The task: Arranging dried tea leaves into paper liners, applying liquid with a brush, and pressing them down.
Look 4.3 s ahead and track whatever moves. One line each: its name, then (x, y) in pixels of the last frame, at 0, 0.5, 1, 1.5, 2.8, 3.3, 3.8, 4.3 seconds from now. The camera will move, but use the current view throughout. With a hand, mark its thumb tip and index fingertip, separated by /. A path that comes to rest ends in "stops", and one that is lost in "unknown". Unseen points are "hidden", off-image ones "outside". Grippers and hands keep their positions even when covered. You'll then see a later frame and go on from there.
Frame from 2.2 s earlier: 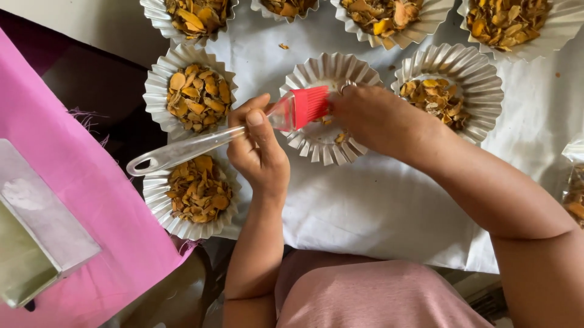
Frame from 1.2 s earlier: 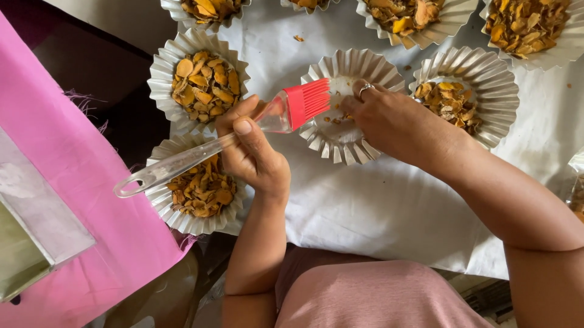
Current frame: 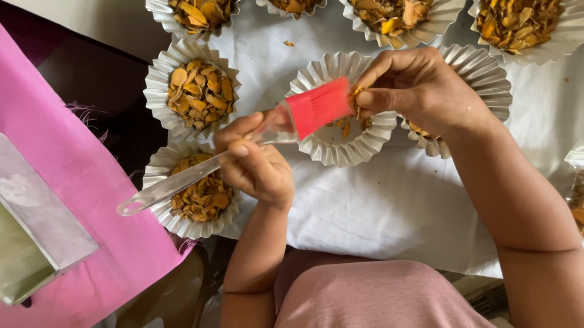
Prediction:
red silicone brush with clear handle: (242, 148) (241, 140) (235, 141) (229, 139) (234, 141) (226, 146) (219, 147) (193, 172)
nearly empty fluted metal cup: (340, 108) (340, 108) (320, 111) stops
left hand: (242, 143)/(256, 121) (256, 126)/(267, 108) (257, 121)/(265, 105) (249, 116)/(262, 100) (247, 132)/(258, 116) (236, 133)/(247, 113) (226, 130)/(238, 113) (207, 156)/(233, 142)
right hand: (363, 103)/(358, 92) (437, 99)/(435, 90) (358, 122)/(359, 113) (335, 123)/(339, 123) (348, 99)/(358, 86) (435, 109)/(433, 99) (349, 123)/(338, 113) (449, 74)/(459, 42)

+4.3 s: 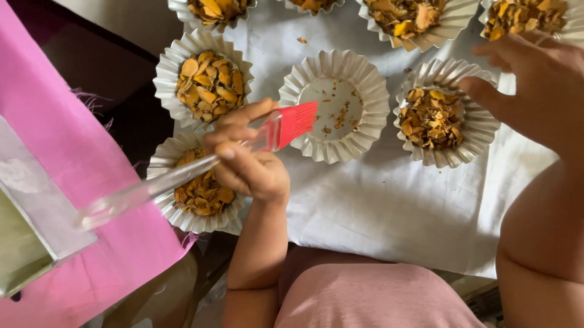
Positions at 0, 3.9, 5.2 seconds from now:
red silicone brush with clear handle: (210, 161) (305, 95) (209, 59)
fluted metal cup of dried leaves: (446, 113) (446, 113) (421, 144)
left hand: (226, 145)/(251, 133) (322, 69)/(325, 40) (174, 77)/(220, 44)
right hand: (460, 77)/(470, 47) (523, 175)/(569, 144) (460, 171)/(465, 136)

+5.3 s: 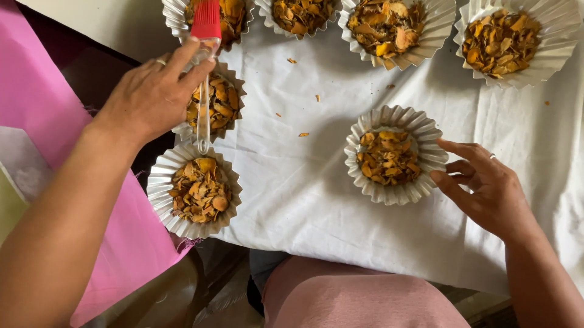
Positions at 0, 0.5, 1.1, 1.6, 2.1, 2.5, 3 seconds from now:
fluted metal cup of dried leaves: (395, 155) (385, 155) (386, 157) (386, 158) (379, 157) stops
left hand: (173, 84)/(209, 59) (287, 137)/(292, 142) (279, 67)/(286, 72) (287, 65)/(291, 59) (308, 91)/(307, 97) (308, 91)/(310, 101) (325, 102)/(314, 114)
right hand: (436, 180)/(437, 145) (426, 179)/(427, 145) (427, 183)/(428, 149) (427, 182)/(426, 149) (421, 180)/(424, 146) (440, 122)/(439, 102) (387, 86)/(389, 78)

